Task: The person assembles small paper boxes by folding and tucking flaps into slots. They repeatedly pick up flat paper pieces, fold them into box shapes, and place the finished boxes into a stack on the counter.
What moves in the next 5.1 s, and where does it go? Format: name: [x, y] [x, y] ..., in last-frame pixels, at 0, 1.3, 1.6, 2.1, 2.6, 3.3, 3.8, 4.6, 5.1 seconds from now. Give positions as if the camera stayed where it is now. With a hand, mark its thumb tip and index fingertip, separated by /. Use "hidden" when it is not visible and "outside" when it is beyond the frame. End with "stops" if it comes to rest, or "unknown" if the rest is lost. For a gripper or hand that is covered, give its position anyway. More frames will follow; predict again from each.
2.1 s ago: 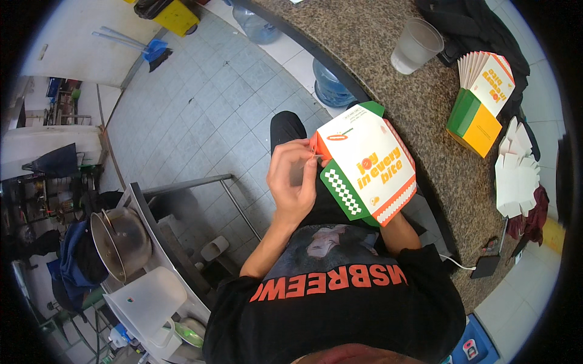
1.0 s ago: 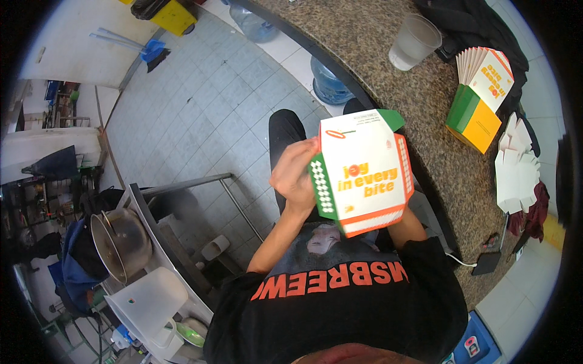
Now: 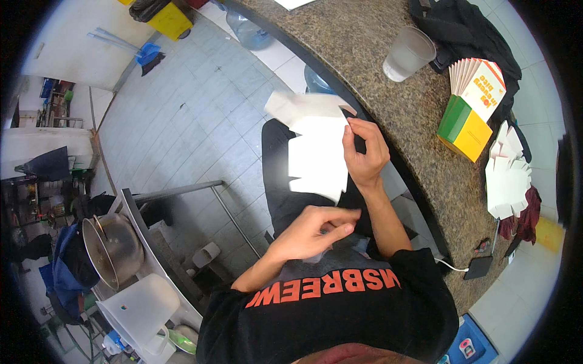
printed paper food box: [315, 146] [298, 149] [296, 149] [295, 147] [295, 146] [286, 140] [282, 139] [270, 118] [286, 175]
left hand: [349, 223]/[352, 192] [320, 160]/[320, 154] [319, 161]/[321, 156] [320, 160]/[321, 157] [321, 162]/[321, 156] [318, 153]/[311, 139] [320, 173]/[329, 158] [303, 157]/[303, 148] [299, 164]/[302, 151]
right hand: [346, 128]/[350, 126] [334, 158]/[332, 147] [334, 159]/[332, 149] [336, 163]/[335, 153] [335, 168]/[333, 155] [328, 182]/[316, 149] [341, 137]/[349, 105] [307, 166]/[318, 135] [306, 178]/[317, 155]

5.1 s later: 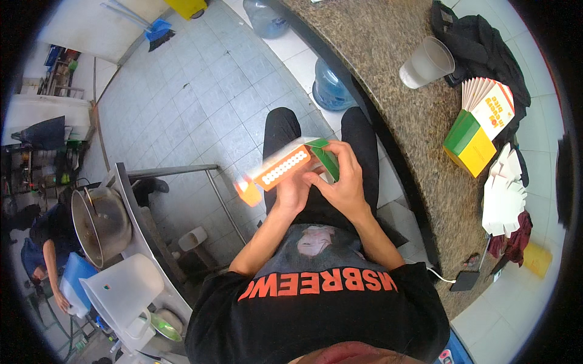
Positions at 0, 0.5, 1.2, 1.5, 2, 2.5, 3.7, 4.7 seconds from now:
printed paper food box: [290, 166] [273, 150] [266, 167] [275, 177] [277, 175] [270, 173] [283, 179] [277, 179]
left hand: [304, 156]/[309, 143] [298, 141]/[298, 135] [299, 167]/[296, 152] [305, 171]/[302, 154] [308, 171]/[305, 153] [305, 174]/[302, 155] [313, 174]/[303, 153] [309, 199]/[306, 199]
right hand: [309, 171]/[323, 150] [332, 151]/[329, 142] [321, 165]/[323, 155] [326, 164]/[327, 157] [331, 167]/[332, 157] [329, 174]/[328, 164] [322, 165]/[320, 153] [314, 189]/[316, 193]

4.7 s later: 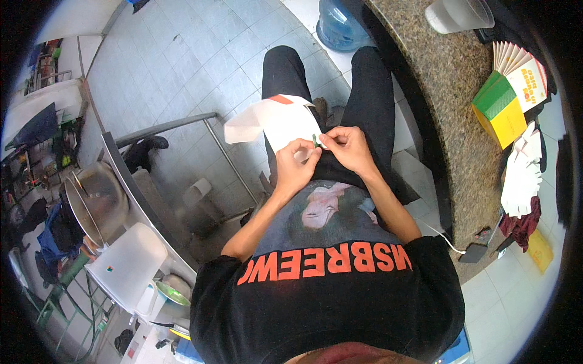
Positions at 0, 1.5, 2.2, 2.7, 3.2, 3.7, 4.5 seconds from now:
printed paper food box: [279, 126] [268, 128] [277, 116] [304, 109] [322, 131] [337, 125] [339, 118]
left hand: [315, 148]/[312, 148] [310, 139]/[310, 134] [266, 125]/[251, 126] [283, 122]/[287, 117] [300, 117]/[296, 113] [307, 119]/[304, 114] [310, 116]/[305, 112]
right hand: [321, 137]/[323, 141] [315, 146]/[314, 134] [325, 121]/[331, 118] [323, 109]/[322, 104] [312, 120]/[317, 119] [316, 120]/[318, 114] [319, 118]/[319, 107]

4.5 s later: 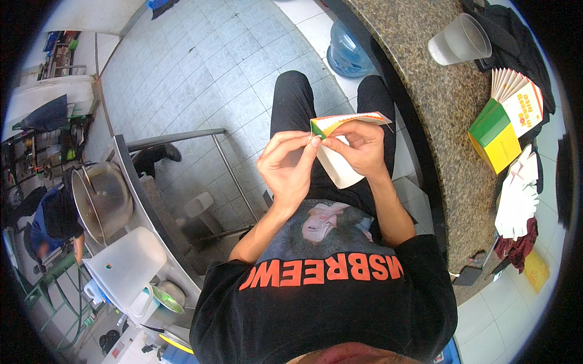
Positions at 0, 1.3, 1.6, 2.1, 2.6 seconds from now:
printed paper food box: [343, 144] [358, 126] [369, 117] [323, 127] [327, 118]
left hand: [316, 141]/[312, 137] [349, 148]/[340, 142] [332, 116]/[327, 112] [278, 83]/[275, 88] [332, 104]/[331, 100]
right hand: [324, 143]/[325, 133] [345, 137]/[347, 122] [338, 116]/[336, 108] [356, 123]/[365, 118] [352, 115]/[356, 107]

